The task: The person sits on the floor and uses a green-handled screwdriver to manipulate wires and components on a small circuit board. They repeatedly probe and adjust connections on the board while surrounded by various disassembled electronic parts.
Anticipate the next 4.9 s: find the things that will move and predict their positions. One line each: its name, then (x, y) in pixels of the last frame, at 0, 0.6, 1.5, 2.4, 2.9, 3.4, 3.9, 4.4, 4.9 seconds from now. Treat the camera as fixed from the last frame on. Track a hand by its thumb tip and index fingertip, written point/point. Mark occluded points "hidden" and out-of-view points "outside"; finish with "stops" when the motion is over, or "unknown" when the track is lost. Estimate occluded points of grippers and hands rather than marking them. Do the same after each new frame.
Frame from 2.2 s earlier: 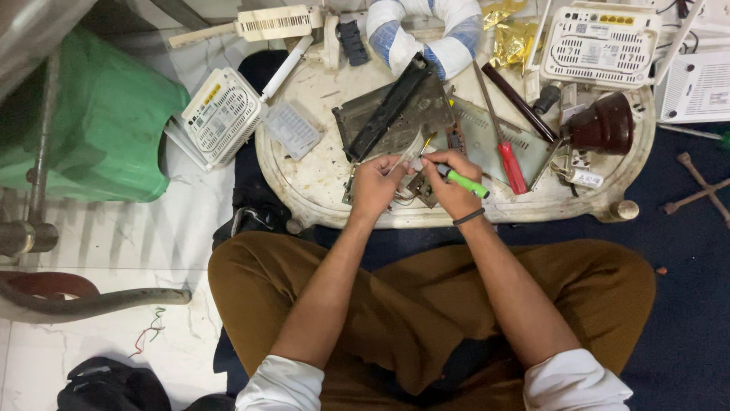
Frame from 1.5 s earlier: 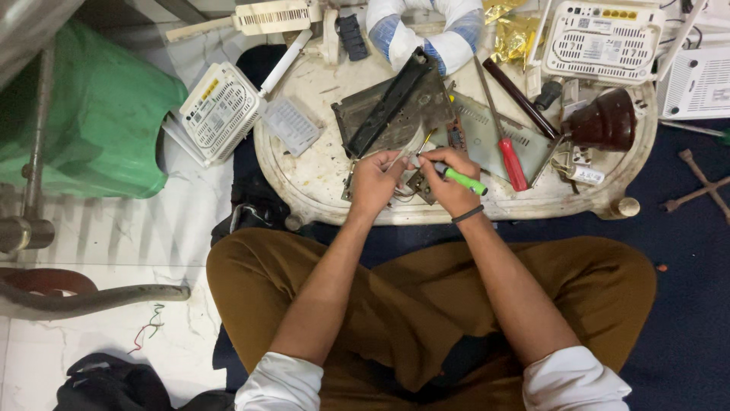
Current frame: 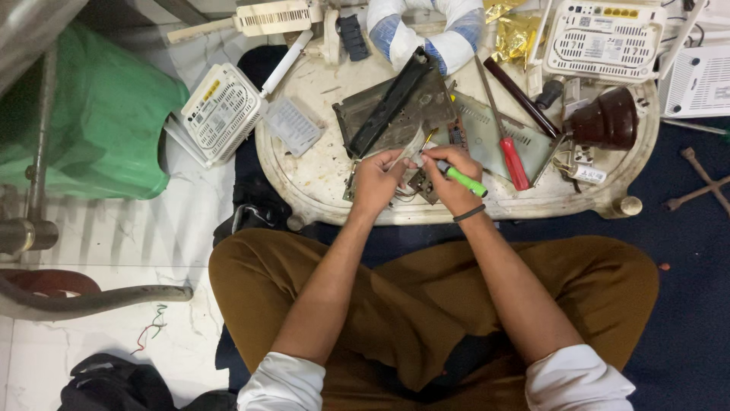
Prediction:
green-handled screwdriver: (455, 175) (453, 177) (457, 174) (463, 162) (441, 169) (430, 175) (446, 164) (449, 164) (454, 160)
white flat ribbon cable: (413, 145) (412, 149) (409, 142) (398, 138) stops
left hand: (406, 162)/(411, 153) (410, 163)/(412, 152) (404, 160)/(407, 150) (397, 160)/(398, 150) (387, 156)/(388, 149) stops
right hand: (424, 158)/(429, 153) (420, 163)/(424, 157) (421, 164)/(425, 154) (429, 152)/(434, 147) (425, 159)/(429, 145) (431, 172)/(417, 154) (427, 156)/(430, 145) (430, 156)/(431, 145) (436, 153)/(436, 146)

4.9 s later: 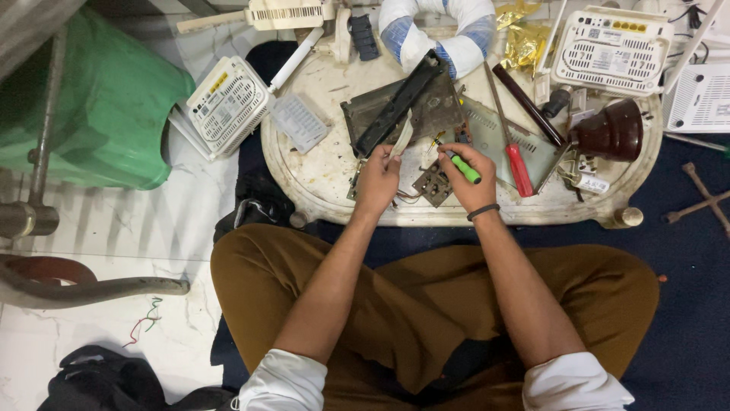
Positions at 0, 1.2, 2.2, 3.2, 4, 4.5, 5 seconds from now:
green-handled screwdriver: (460, 163) (453, 174) (457, 169) (472, 158) (446, 178) stops
left hand: (398, 156)/(396, 151) (397, 159)/(403, 151) (394, 158)/(401, 153) (392, 156)/(396, 149) (405, 160)/(411, 150) stops
right hand: (442, 156)/(442, 149) (431, 170)/(427, 159) (432, 165)/(429, 155) (451, 146)/(448, 142) (424, 170)/(424, 159) stops

